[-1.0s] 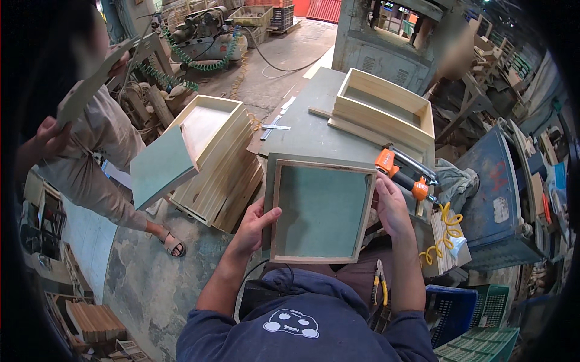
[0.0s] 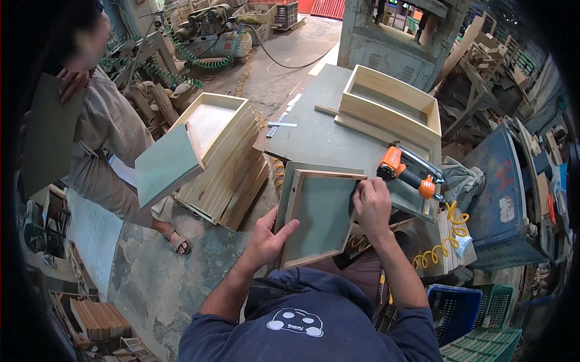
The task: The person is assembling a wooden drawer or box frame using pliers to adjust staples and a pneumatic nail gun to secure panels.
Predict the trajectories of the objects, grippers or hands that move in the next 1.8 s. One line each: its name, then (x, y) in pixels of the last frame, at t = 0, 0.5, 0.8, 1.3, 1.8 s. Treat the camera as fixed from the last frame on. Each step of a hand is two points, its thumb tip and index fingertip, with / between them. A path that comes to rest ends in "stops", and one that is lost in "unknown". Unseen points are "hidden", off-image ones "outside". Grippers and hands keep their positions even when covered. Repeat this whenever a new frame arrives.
green wooden box frame with panel: (319, 215) (315, 217) (316, 216) (302, 204) (311, 189)
left hand: (297, 222)/(297, 211) (297, 220)/(296, 210) (299, 218)/(299, 209) (270, 203)/(273, 199) (270, 210)/(274, 197)
right hand: (359, 191)/(361, 186) (354, 195)/(356, 189) (351, 194)/(354, 189) (357, 197)/(355, 191) (353, 210)/(347, 208)

